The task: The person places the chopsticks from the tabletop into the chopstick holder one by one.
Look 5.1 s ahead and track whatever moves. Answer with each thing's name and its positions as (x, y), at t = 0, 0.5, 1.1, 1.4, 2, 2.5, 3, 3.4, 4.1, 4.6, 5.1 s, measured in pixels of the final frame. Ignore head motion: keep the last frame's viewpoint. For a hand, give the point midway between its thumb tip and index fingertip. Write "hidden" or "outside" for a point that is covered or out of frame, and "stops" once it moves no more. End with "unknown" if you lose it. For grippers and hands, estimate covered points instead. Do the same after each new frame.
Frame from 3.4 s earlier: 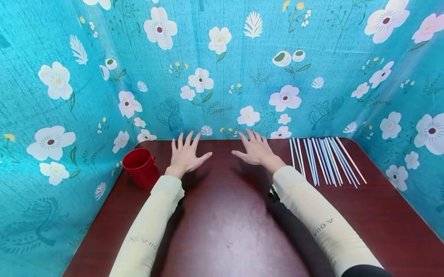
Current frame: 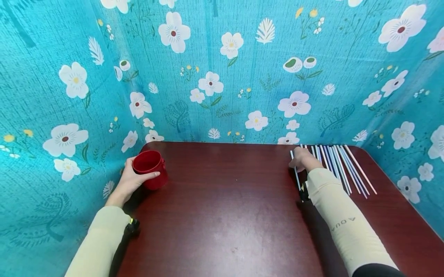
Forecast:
red cup-shaped holder: (151, 169) (159, 169) (167, 169) (173, 169) (182, 169) (191, 169) (201, 169) (210, 170) (225, 171) (232, 172) (237, 174)
light blue chopstick: (296, 172) (297, 179) (295, 176) (294, 173) (291, 158) (286, 150) (282, 143) (279, 136) (267, 126) (259, 124) (253, 132)
left hand: (151, 165) (161, 164) (170, 163) (175, 164) (185, 164) (195, 165) (205, 164) (215, 165) (230, 166) (239, 168) (243, 169)
right hand: (298, 162) (295, 164) (294, 161) (294, 158) (294, 143) (290, 137) (289, 128) (286, 123) (274, 115) (267, 113) (259, 121)

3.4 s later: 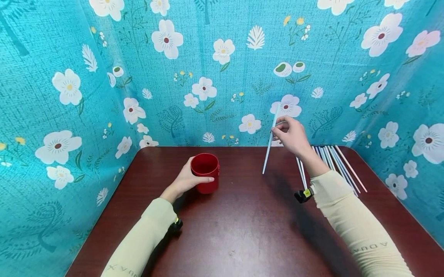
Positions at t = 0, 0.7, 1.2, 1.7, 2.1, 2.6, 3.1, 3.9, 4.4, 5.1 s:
red cup-shaped holder: (205, 173) (220, 174) (227, 175) (232, 176) (234, 176) stops
light blue chopstick: (271, 138) (259, 129) (252, 127) (246, 135) (243, 140) (242, 148) (238, 152) stops
left hand: (211, 168) (225, 169) (233, 170) (238, 171) (240, 171) stops
right hand: (278, 126) (266, 117) (259, 116) (252, 124) (249, 131) (246, 140) (242, 147) (239, 152) (244, 148) (278, 146)

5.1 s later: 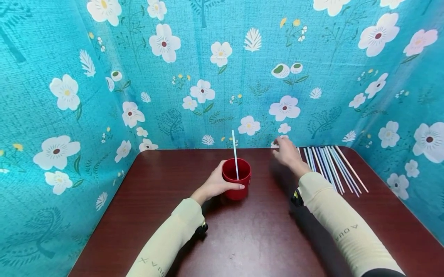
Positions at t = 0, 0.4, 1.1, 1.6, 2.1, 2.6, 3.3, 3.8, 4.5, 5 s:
pale lavender-blue chopstick: (298, 168) (298, 168) (299, 168) (297, 167) (296, 169) (295, 173) (294, 170) (286, 161) (271, 142) (261, 130)
right hand: (277, 147) (292, 152) (299, 155) (299, 159) (297, 164) (296, 167) (294, 162) (288, 151) (276, 132) (266, 123)

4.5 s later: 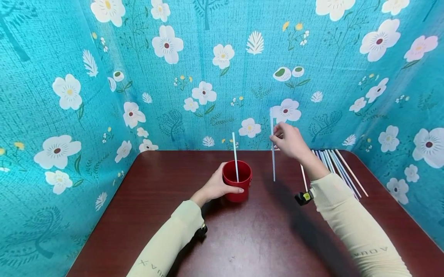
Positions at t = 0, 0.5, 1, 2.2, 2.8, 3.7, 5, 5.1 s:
pale lavender-blue chopstick: (273, 145) (263, 133) (251, 140) (233, 154) stops
right hand: (276, 135) (268, 126) (256, 133) (251, 148) (278, 147) (306, 159) (302, 167) (302, 166)

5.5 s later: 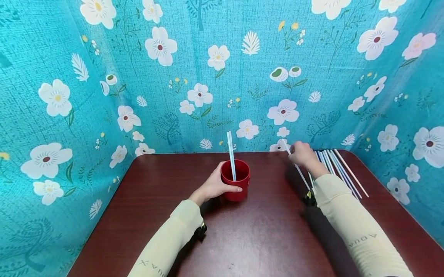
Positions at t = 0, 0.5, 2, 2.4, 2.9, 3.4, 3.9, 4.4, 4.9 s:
pinkish white chopstick: (296, 165) (282, 142) (251, 139) (248, 144) (245, 148) (237, 153) (233, 155) (231, 156) (237, 155)
right hand: (296, 155) (287, 126) (255, 125) (253, 131) (249, 137) (240, 147) (236, 153) (234, 155) (240, 151)

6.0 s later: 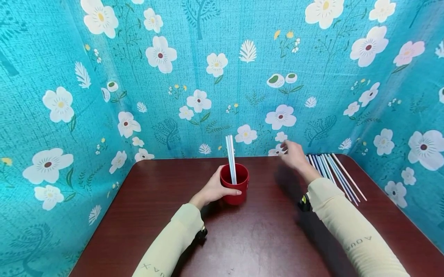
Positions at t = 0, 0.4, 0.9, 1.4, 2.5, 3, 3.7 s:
blue chopstick: (307, 179) (307, 179) (307, 179) (308, 178) (304, 184) (302, 184) (295, 178)
right hand: (284, 150) (296, 157) (305, 165) (308, 168) (302, 174) (300, 175) (296, 168)

